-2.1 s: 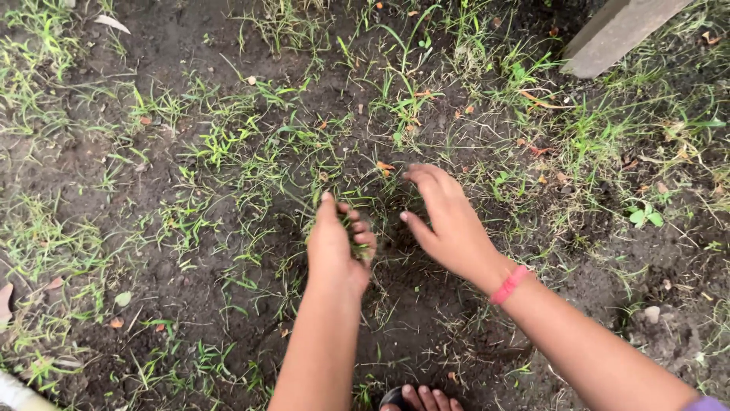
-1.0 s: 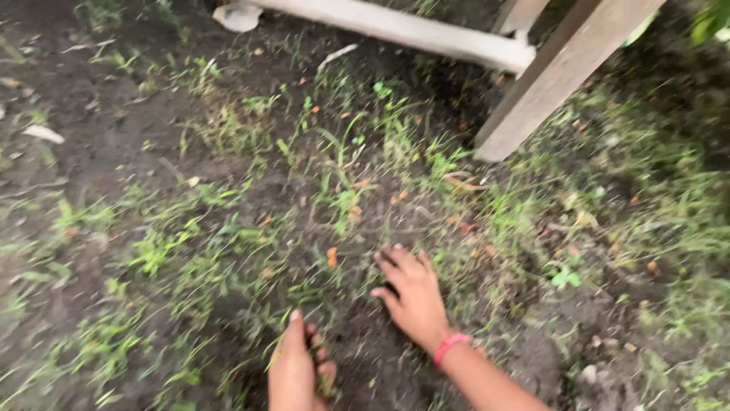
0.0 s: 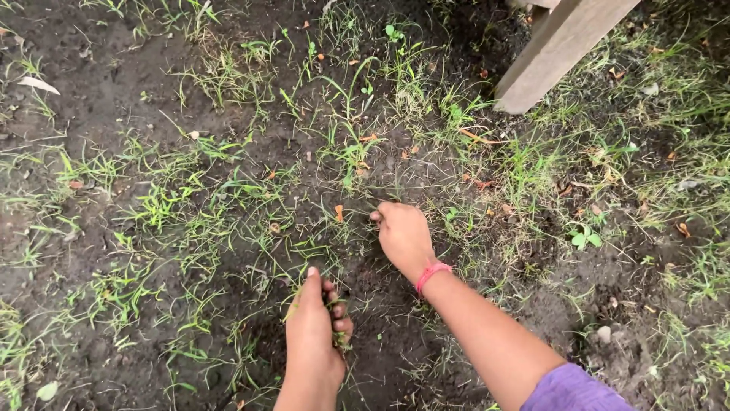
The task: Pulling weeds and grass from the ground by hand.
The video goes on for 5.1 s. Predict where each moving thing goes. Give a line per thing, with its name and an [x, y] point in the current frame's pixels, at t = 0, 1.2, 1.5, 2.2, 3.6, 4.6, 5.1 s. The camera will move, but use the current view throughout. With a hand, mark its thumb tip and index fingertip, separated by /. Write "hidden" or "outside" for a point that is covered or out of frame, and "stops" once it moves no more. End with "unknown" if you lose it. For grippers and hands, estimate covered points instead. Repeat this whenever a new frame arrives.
bunch of pulled grass and weeds: [328, 317] [327, 299] [321, 305] [341, 315] [349, 318] [349, 315] [357, 333]
left hand: [312, 271]/[324, 289] [287, 262]/[313, 265] [291, 259]/[311, 277] [316, 263]/[333, 283] [324, 271]/[340, 290] [321, 284]/[350, 288] [334, 288]/[363, 300]
right hand: [385, 217]/[380, 220] [354, 305]/[327, 281] [401, 244]/[404, 219] [399, 210]/[396, 214] [403, 235]/[388, 233] [438, 281]/[427, 260] [448, 286]/[441, 273]

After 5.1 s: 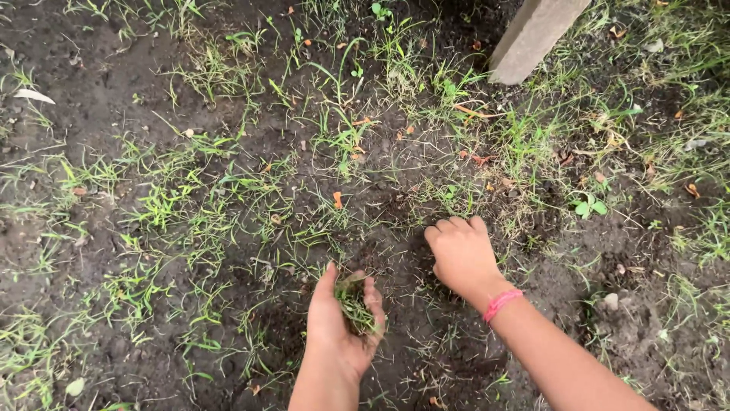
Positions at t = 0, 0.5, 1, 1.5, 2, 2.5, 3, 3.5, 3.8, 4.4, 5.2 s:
bunch of pulled grass and weeds: [355, 306] [344, 298] [309, 297] [315, 296] [318, 303] [316, 315] [316, 321] [312, 307] [303, 310] [292, 317] [298, 323]
left hand: [330, 265]/[359, 275] [316, 265]/[345, 267] [283, 255]/[300, 264] [284, 249]/[303, 260] [289, 253]/[308, 266] [289, 265]/[309, 277] [290, 273]/[308, 285] [277, 266]/[309, 269] [267, 273]/[294, 274] [262, 272]/[282, 285] [267, 277]/[286, 291]
right hand: [444, 257]/[437, 245] [423, 238]/[416, 235] [352, 236]/[346, 228] [335, 224]/[332, 208] [348, 215]/[344, 209] [350, 222]/[351, 218] [362, 244]/[350, 238] [316, 277]/[312, 274] [303, 295]/[298, 283] [273, 238]/[253, 185] [257, 211]/[255, 167]

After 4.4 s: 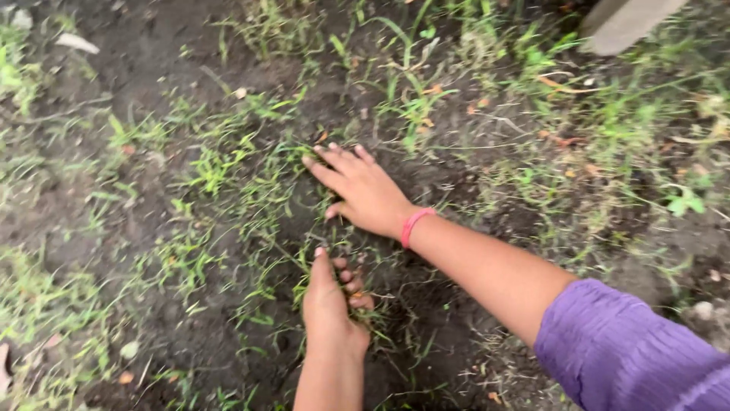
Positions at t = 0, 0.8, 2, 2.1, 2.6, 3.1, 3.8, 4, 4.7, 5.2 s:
bunch of pulled grass and weeds: [348, 299] [355, 307] [349, 301] [348, 302] [358, 286] [369, 269] [352, 297] [357, 306] [358, 306] [342, 285]
left hand: [317, 250]/[337, 265] [323, 255]/[343, 271] [317, 250]/[337, 266] [316, 251]/[339, 264] [312, 260]/[341, 237] [323, 230]/[349, 242] [314, 254]/[335, 266] [321, 261]/[342, 275] [323, 267]/[345, 276] [305, 241]/[328, 253]
right hand: [327, 214]/[310, 155] [311, 184]/[310, 135] [375, 155]/[374, 176] [384, 165]/[381, 185] [321, 270]/[319, 254] [382, 266]/[372, 204] [371, 241]/[369, 235] [373, 231]/[372, 227] [397, 239]/[400, 236] [400, 234]/[386, 221]

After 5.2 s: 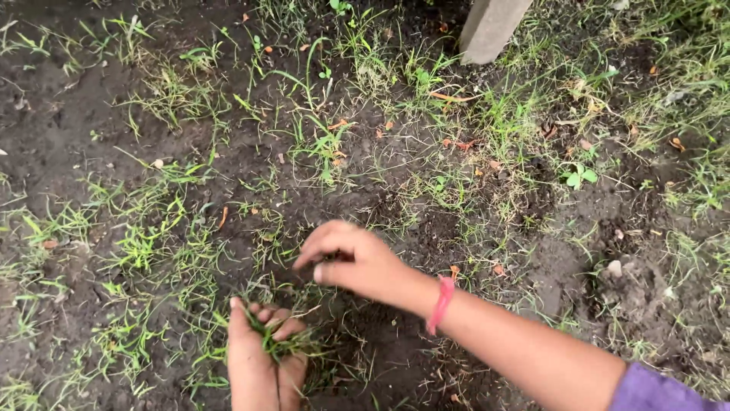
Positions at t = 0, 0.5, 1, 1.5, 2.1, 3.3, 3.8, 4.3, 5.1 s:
bunch of pulled grass and weeds: [279, 337] [302, 336] [302, 339] [312, 332] [253, 394] [296, 405] [266, 386] [250, 367] [295, 328]
left hand: [235, 302]/[260, 308] [256, 298]/[279, 308] [255, 302]/[278, 312] [265, 292]/[299, 285] [203, 360]/[233, 370] [257, 374]/[289, 375] [230, 351]/[258, 359] [191, 323]/[222, 342] [257, 289]/[290, 288]
right hand: [316, 278]/[300, 269] [303, 245]/[305, 237] [320, 237]/[323, 234] [283, 313]/[288, 301] [351, 374]/[344, 369] [336, 339]/[339, 351] [268, 354]/[247, 332] [309, 360]/[300, 356] [289, 323]/[286, 314]

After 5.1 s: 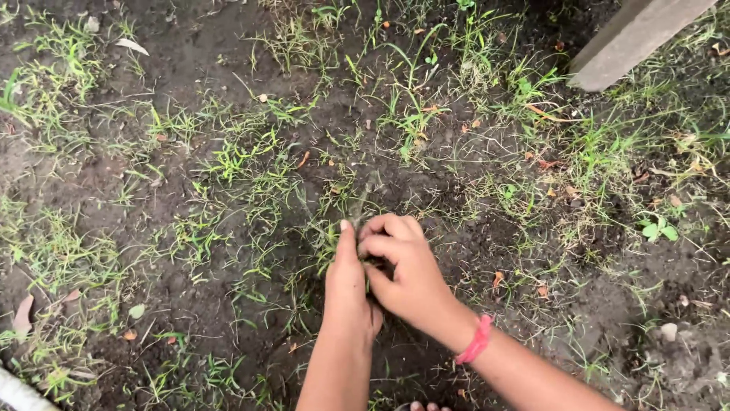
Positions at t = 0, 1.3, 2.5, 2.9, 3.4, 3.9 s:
bunch of pulled grass and weeds: [365, 268] [514, 222] [526, 220] [507, 195] [506, 202] [519, 209]
tuft of long green grass: [594, 148] [608, 141] [623, 189] [524, 168] hidden hidden
left hand: [340, 227]/[365, 237] [526, 184]/[535, 212] [526, 184]/[536, 207] [478, 166]/[506, 162] [485, 162]/[504, 184] [500, 168]/[515, 196]
right hand: [367, 259]/[367, 250] [602, 145]/[609, 143] [640, 178]/[630, 193] [524, 169]/[509, 155] [616, 163]/[630, 143] [611, 160]/[652, 142]

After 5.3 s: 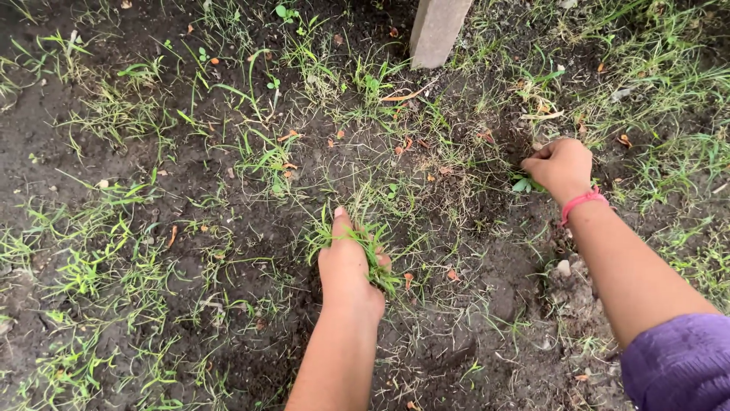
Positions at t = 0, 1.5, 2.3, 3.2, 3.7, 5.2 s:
bunch of pulled grass and weeds: [365, 249] [377, 256] [375, 265] [370, 273] [368, 277] [361, 246]
small round-leaved weed: [525, 183] [546, 178] [533, 186] [526, 177] [525, 179] hidden
left hand: [336, 211]/[358, 232] [346, 211]/[371, 232] [346, 219]/[371, 240] [342, 225]/[368, 248] [339, 228]/[363, 250] [330, 211]/[353, 228]
right hand: [526, 164]/[535, 163] [470, 164]/[470, 146] [541, 177]/[541, 169] [539, 177]/[530, 167] [535, 188]/[545, 188] [440, 156]/[456, 129]

